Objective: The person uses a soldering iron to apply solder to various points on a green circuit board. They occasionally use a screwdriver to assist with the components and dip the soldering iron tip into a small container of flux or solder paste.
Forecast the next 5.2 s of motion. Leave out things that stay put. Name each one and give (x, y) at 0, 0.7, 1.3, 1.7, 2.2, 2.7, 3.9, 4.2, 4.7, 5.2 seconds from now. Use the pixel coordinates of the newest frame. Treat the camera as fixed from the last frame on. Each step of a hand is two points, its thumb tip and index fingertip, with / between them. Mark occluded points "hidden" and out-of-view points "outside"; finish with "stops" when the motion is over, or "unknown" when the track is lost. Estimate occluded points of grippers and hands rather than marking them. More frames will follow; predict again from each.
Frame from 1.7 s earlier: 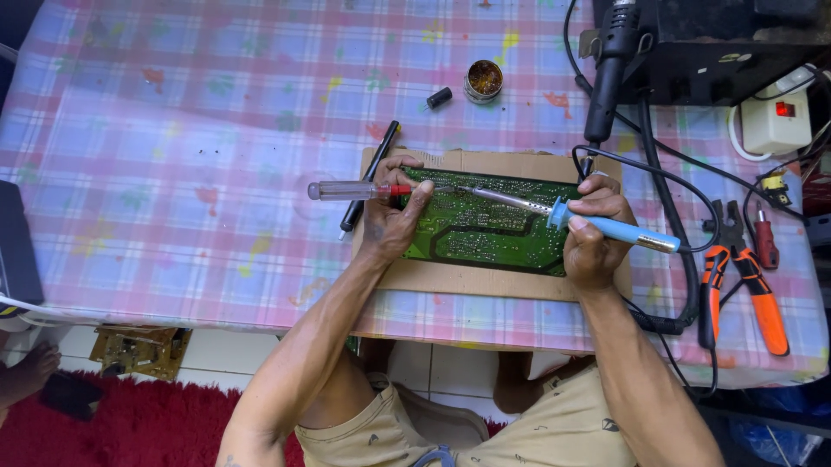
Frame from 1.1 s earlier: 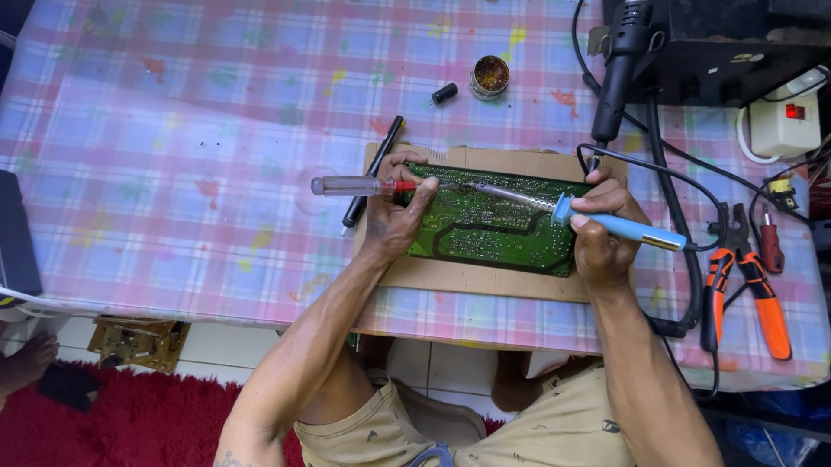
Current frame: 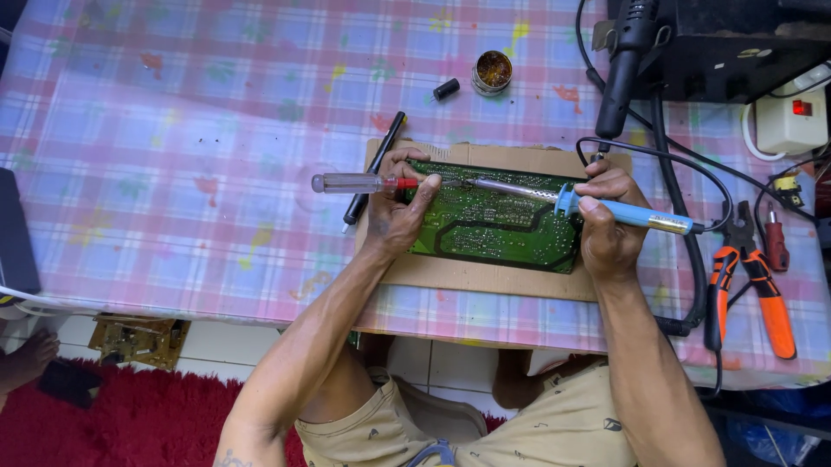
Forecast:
blue soldering iron: (580, 205) (592, 204) (591, 204) (585, 204) (589, 205) (588, 204) (568, 222) (569, 223) (562, 225) (559, 229)
right hand: (585, 198)/(583, 195) (601, 195)/(599, 196) (598, 194)/(600, 196) (595, 193)/(592, 197) (599, 195)/(597, 198) (596, 195)/(590, 196) (576, 215)/(575, 211) (579, 217)/(576, 213) (568, 216)/(567, 214) (565, 221)/(562, 218)

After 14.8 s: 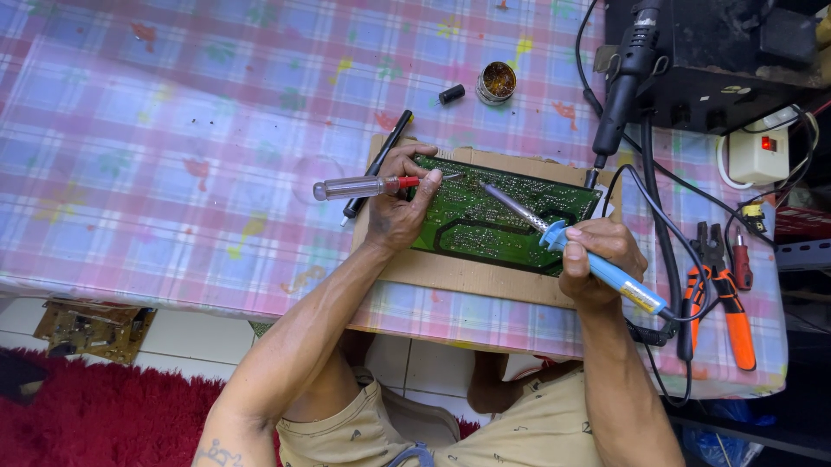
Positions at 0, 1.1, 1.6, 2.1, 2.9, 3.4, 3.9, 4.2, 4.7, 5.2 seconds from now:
blue soldering iron: (569, 246) (566, 245) (563, 245) (560, 246) (557, 246) (557, 247) (574, 241) (600, 225) (569, 235) (643, 203)
right hand: (575, 239)/(572, 238) (572, 240)/(570, 238) (569, 241)/(569, 237) (567, 240)/(565, 238) (563, 239)/(560, 238) (561, 242)/(559, 239) (585, 234)/(582, 233) (618, 214)/(606, 218) (576, 227)/(571, 226) (687, 210)/(655, 199)

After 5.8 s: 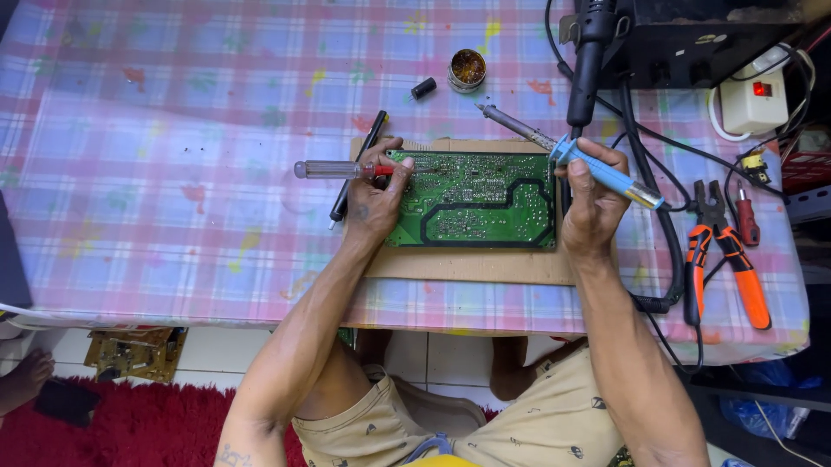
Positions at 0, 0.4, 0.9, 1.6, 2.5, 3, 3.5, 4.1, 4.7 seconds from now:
blue soldering iron: (571, 156) (583, 159) (580, 165) (607, 158) (616, 155) (585, 165) (583, 161) (585, 161) (592, 159)
clear-handled screwdriver with red collar: (361, 170) (362, 170) (355, 158) (426, 47) (407, 77) (419, 152) (416, 161) (432, 201) (440, 57)
left hand: (410, 159)/(403, 173) (408, 160)/(400, 170) (407, 150)/(391, 161) (459, 46)/(443, 60) (457, 83)/(446, 96) (465, 160)/(450, 161) (462, 167)/(449, 167) (463, 187)/(457, 184) (475, 64)/(459, 71)
right hand: (579, 156)/(585, 141) (594, 155)/(592, 142) (588, 158)/(587, 143) (617, 160)/(615, 147) (629, 152)/(627, 141) (594, 166)/(596, 152) (597, 165)/(598, 150) (598, 166)/(599, 150) (605, 167)/(604, 153)

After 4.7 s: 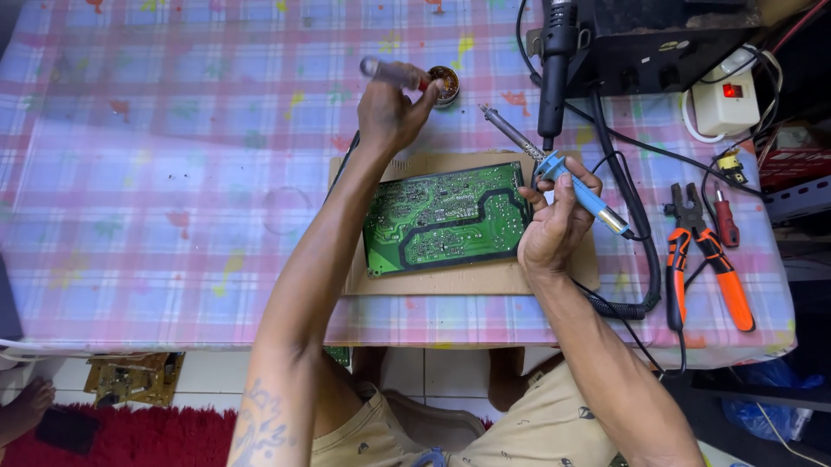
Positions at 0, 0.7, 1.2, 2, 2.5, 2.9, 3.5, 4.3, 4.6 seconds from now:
clear-handled screwdriver with red collar: (405, 78) (406, 68) (366, 105) (410, 127) (374, 88) (397, 76) (406, 78) (363, 190) (379, 210)
left hand: (440, 82)/(425, 90) (436, 68)/(424, 79) (409, 98)/(400, 102) (436, 112)/(426, 107) (417, 84)/(406, 97) (431, 72)/(419, 81) (440, 79)/(422, 83) (413, 182)/(402, 189) (423, 201)/(416, 201)

